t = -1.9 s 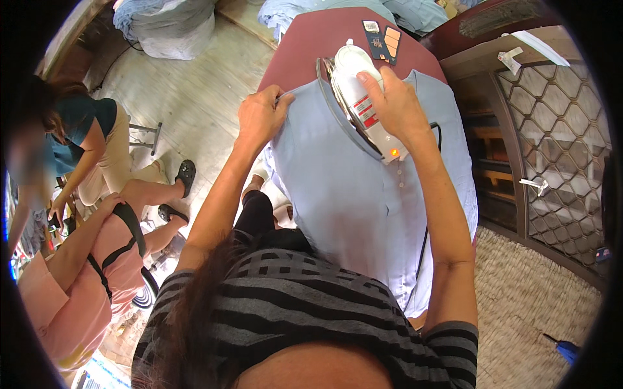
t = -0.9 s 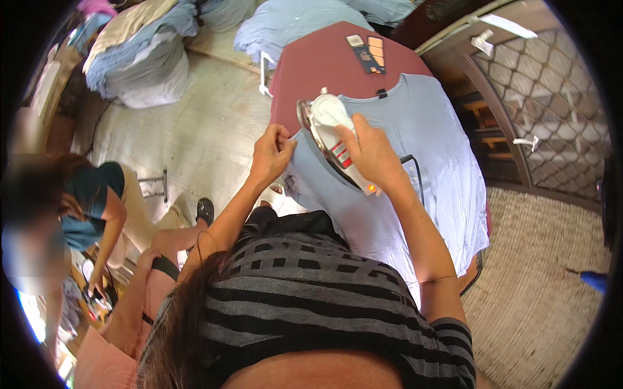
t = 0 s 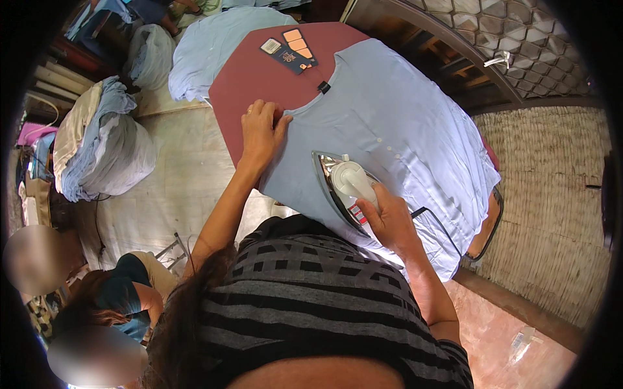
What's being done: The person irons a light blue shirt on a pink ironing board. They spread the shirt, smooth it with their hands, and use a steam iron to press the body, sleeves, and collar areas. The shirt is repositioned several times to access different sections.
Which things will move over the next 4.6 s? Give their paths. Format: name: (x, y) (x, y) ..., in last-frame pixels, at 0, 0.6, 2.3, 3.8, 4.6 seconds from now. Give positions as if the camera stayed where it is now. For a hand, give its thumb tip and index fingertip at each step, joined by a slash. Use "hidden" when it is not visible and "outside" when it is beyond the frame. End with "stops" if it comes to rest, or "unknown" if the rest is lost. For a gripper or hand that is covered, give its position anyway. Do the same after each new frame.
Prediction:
white and chrome steam iron: (350, 192) (361, 195) (340, 166) (331, 168) (339, 168)
left hand: (288, 118)/(281, 111) (314, 133)/(336, 125) (292, 131)/(300, 126) stops
right hand: (356, 201)/(367, 198) (363, 213)/(370, 207) (347, 172)/(359, 183) (341, 170)/(346, 184) (348, 170)/(351, 185)

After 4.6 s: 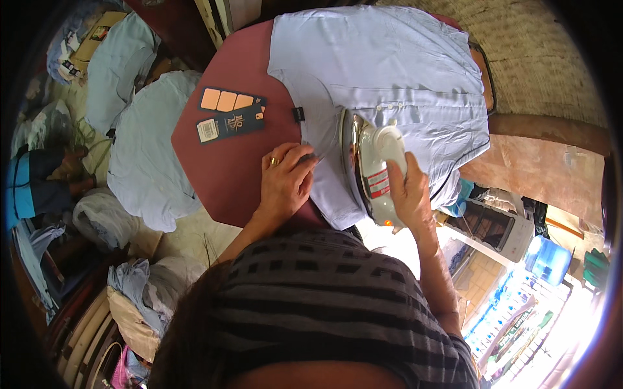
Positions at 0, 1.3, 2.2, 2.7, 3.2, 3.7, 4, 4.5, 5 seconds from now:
white and chrome steam iron: (377, 167) (398, 115) (360, 94) (340, 116) (339, 123) (321, 149) (338, 66) (372, 82) (372, 97)
left hand: (308, 173)/(314, 163) (302, 164)/(295, 151) (303, 159)/(291, 168) (286, 163)/(280, 178) (281, 168)/(274, 177) (302, 197)/(301, 203) (344, 157)/(335, 154) (327, 147)/(323, 141) (325, 150)/(320, 144)
right hand: (388, 166)/(396, 170) (420, 128)/(422, 110) (384, 99)/(375, 81) (352, 114)/(337, 91) (336, 125)/(324, 103) (315, 168)/(299, 138) (330, 63)/(312, 47) (378, 81)/(367, 64) (386, 93)/(372, 77)

